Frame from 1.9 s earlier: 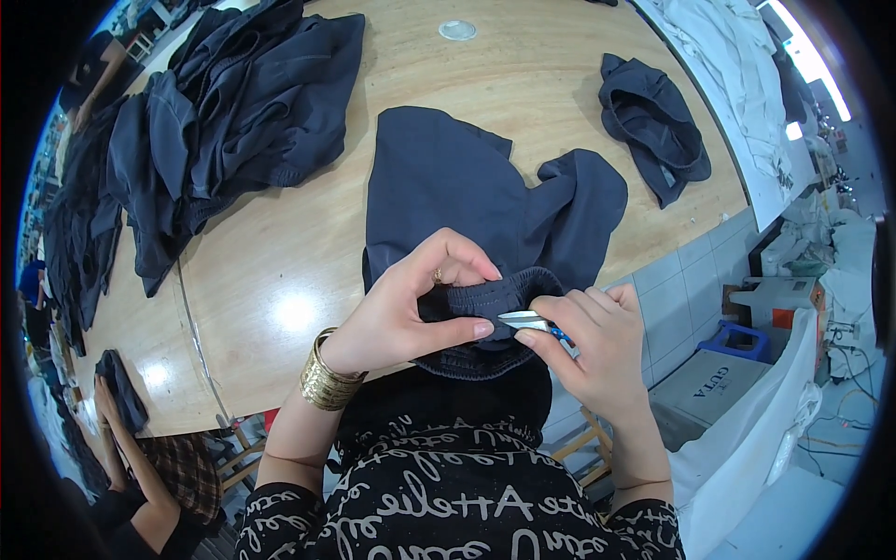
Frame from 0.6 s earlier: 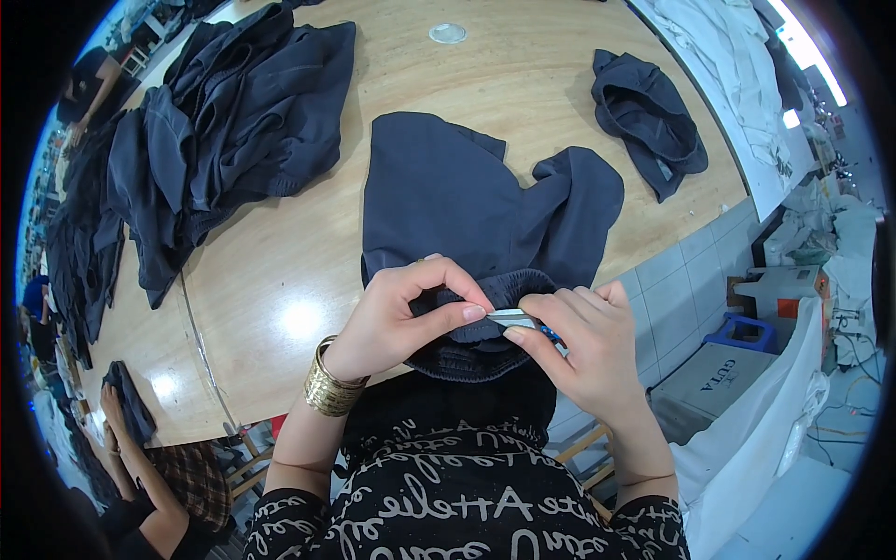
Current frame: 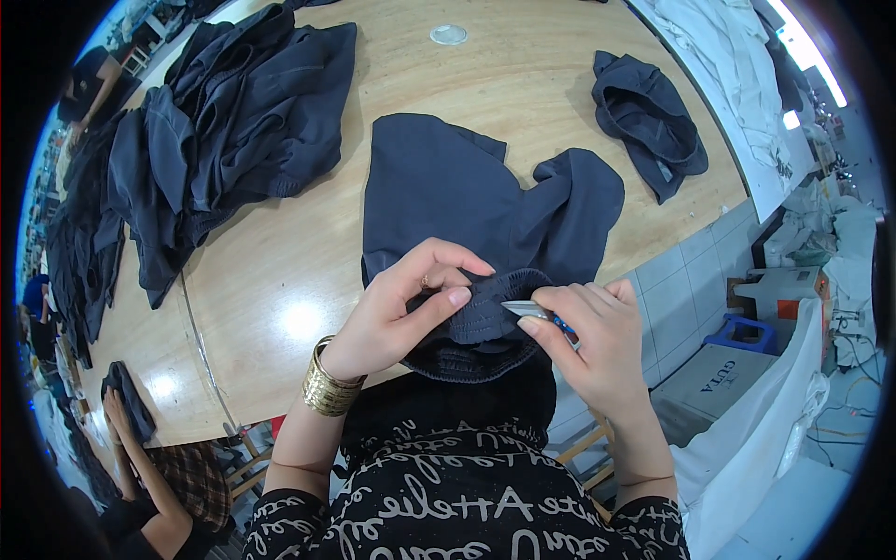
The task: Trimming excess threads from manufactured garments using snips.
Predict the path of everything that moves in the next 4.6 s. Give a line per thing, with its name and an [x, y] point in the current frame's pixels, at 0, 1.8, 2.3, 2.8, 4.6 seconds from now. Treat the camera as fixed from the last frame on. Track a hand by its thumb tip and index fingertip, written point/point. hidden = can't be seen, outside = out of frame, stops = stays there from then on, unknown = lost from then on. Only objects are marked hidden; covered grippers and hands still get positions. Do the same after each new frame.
right hand: [525, 323]/[541, 307] [515, 320]/[530, 296] [512, 321]/[526, 297] [514, 321]/[528, 297] [509, 320]/[528, 289]

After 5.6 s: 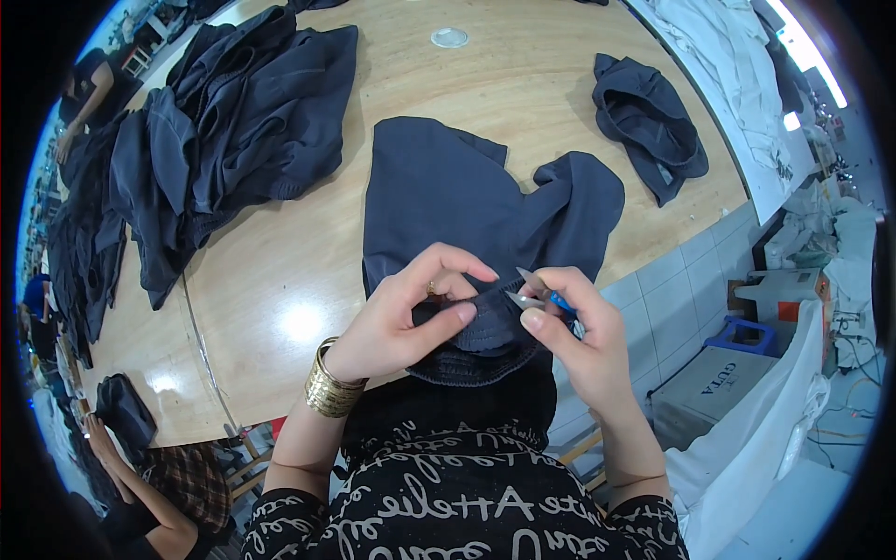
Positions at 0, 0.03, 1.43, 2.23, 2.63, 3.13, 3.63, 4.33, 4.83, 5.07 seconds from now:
blue-handled thread snips: [547, 298] [550, 298] [559, 291] [541, 316] [611, 274] [548, 334] [553, 324] [541, 329] [550, 332] [551, 324]
left hand: [470, 311]/[485, 272] [472, 314]/[488, 278] [465, 316]/[460, 275] [481, 335]/[487, 245] [479, 336]/[485, 236] [482, 336]/[490, 237] [483, 335]/[484, 234] [487, 339]/[489, 242] [486, 335]/[488, 241] [486, 331]/[488, 241]
right hand: [517, 322]/[526, 299] [519, 319]/[528, 297] [532, 303]/[544, 287] [507, 314]/[512, 288] [575, 260]/[579, 241] [511, 335]/[522, 316] [529, 340]/[544, 310] [522, 343]/[543, 321] [529, 346]/[551, 320] [528, 336]/[550, 312]

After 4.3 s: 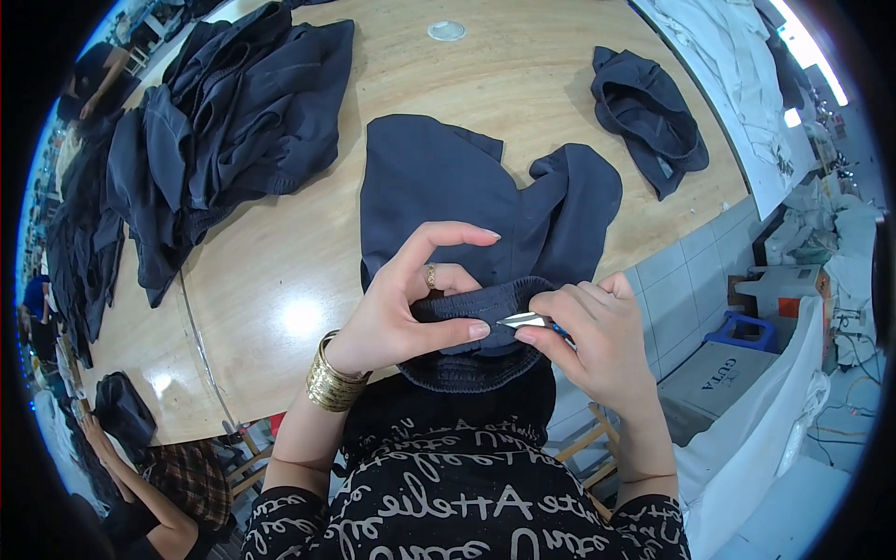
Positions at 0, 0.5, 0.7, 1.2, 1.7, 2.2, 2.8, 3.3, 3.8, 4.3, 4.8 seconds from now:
blue-handled thread snips: [539, 323] [548, 326] [548, 318] [549, 324] [549, 319] [552, 321] [546, 332] [534, 331] [584, 312] [542, 323] [543, 322]
left hand: [483, 333]/[485, 235] [482, 330]/[483, 233] [482, 325]/[484, 234] [483, 322]/[478, 227] [485, 322]/[476, 228] [488, 324]/[488, 233] [484, 299]/[474, 219] stops
right hand: [519, 337]/[541, 315] [526, 341]/[548, 314] [525, 330]/[548, 306] [528, 332]/[548, 314] [529, 324]/[551, 310] [510, 321]/[526, 304] [507, 315]/[516, 303] [516, 319]/[521, 305] [546, 311]/[552, 299] [518, 342]/[543, 313] [518, 333]/[545, 314]

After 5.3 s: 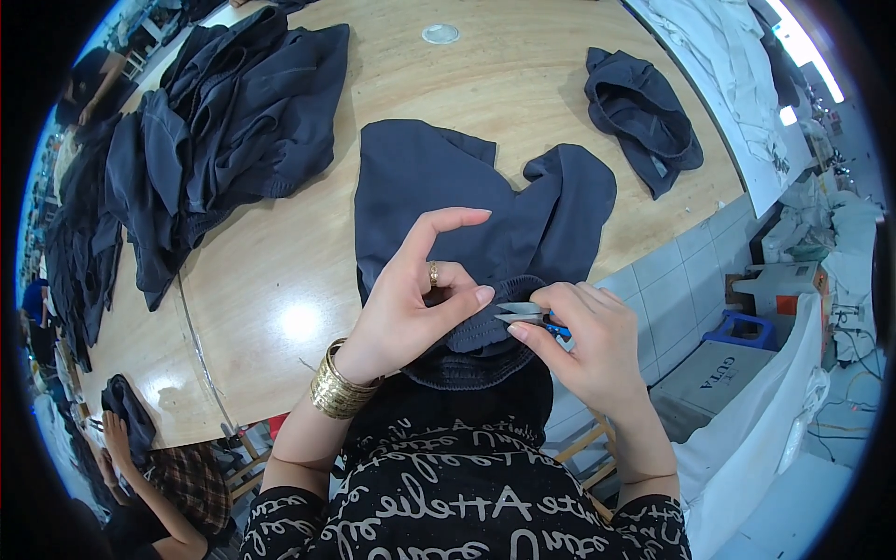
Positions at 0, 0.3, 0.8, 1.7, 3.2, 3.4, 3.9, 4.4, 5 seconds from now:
dark gray elastic-waist shorts: [473, 244] [475, 243] [474, 243] [474, 242] [454, 240] [454, 239] [419, 233] [434, 222] [454, 226]
blue-handled thread snips: [538, 318] [543, 310] [561, 318] [536, 323] [555, 335] [558, 378] [560, 362] [579, 341] [577, 305]
left hand: [485, 294]/[477, 218] [490, 299]/[484, 225] [487, 334]/[500, 308] [487, 312]/[484, 304] [457, 365]/[513, 379] [402, 265]/[465, 268] [355, 252]/[401, 224] [425, 285]/[430, 232] [456, 285]/[461, 245]
right hand: [517, 329]/[540, 314] [517, 324]/[530, 315] [536, 331]/[555, 319] [515, 335]/[537, 320] [519, 291]/[517, 270] [520, 323]/[522, 319] [520, 322]/[522, 313] [534, 306]/[540, 286] [531, 331]/[560, 277]

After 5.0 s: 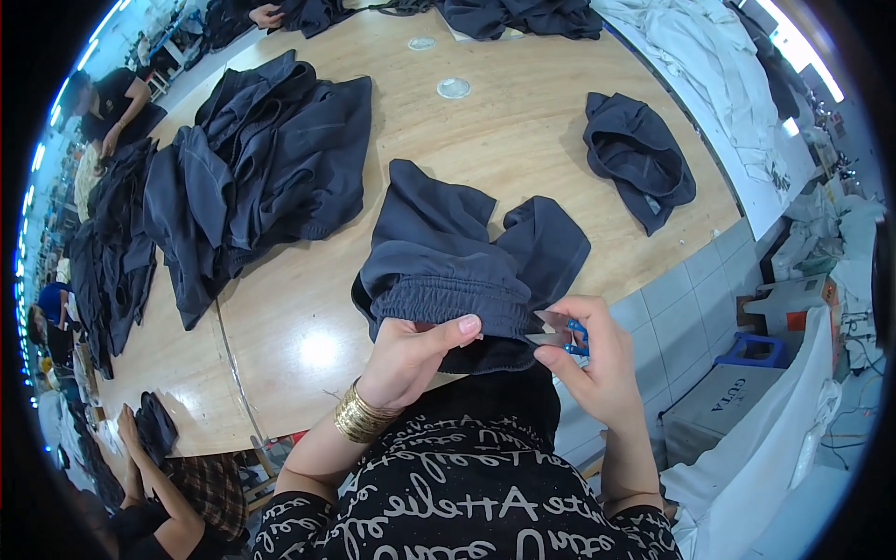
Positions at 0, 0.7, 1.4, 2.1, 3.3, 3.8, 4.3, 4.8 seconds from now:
dark gray elastic-waist shorts: [466, 273] [470, 273] [475, 264] [464, 242] [494, 273] [487, 275] [478, 282] [486, 267]
blue-handled thread snips: [563, 333] [541, 341] [571, 305] [599, 308] [643, 250] [621, 252] [530, 261] [517, 309]
right hand: [527, 354]/[550, 311] [526, 355]/[550, 330] [527, 319]/[533, 307] [565, 296]/[579, 287] [613, 226]/[616, 230] [588, 242]/[594, 240] [489, 272]/[499, 244] [498, 296]/[489, 271]

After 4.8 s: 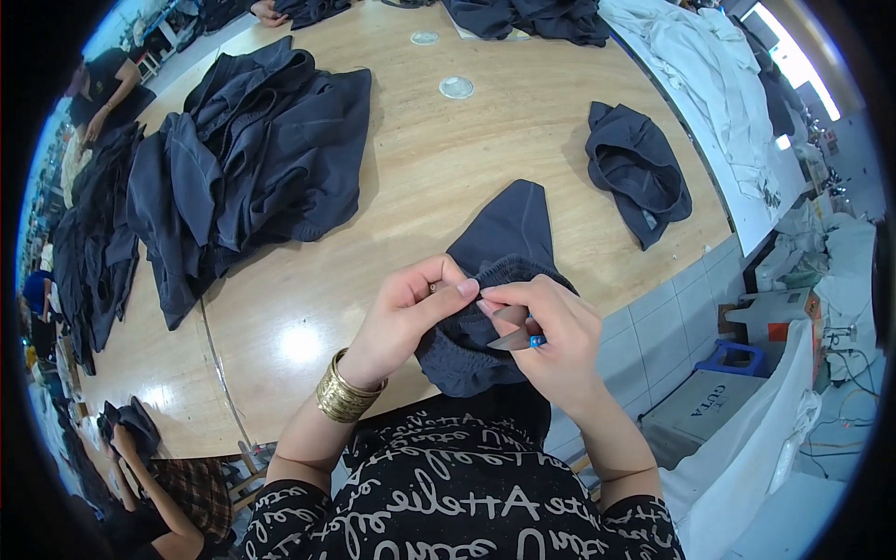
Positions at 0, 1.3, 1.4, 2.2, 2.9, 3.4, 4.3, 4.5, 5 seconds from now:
dark gray elastic-waist shorts: [493, 287] [491, 283] [491, 283] [492, 283] [492, 284] [492, 283] [549, 281] [535, 288] [523, 301]
blue-handled thread snips: [522, 330] [526, 312] [526, 312] [522, 316] [525, 318] [528, 314] [665, 262] [619, 268] [660, 271]
left hand: [467, 286]/[468, 300] [471, 295]/[473, 304] [472, 296]/[474, 304] [479, 300]/[474, 312] [480, 294]/[473, 308] [478, 297]/[473, 310] [420, 270]/[439, 240] [483, 287]/[494, 223] [416, 278]/[446, 268]
right hand: [502, 315]/[497, 293] [513, 321]/[532, 308] [513, 321]/[532, 308] [513, 328]/[530, 310] [513, 330]/[530, 312] [517, 326]/[531, 304] [613, 250]/[610, 250] [590, 262]/[587, 257] [636, 257]/[631, 259]

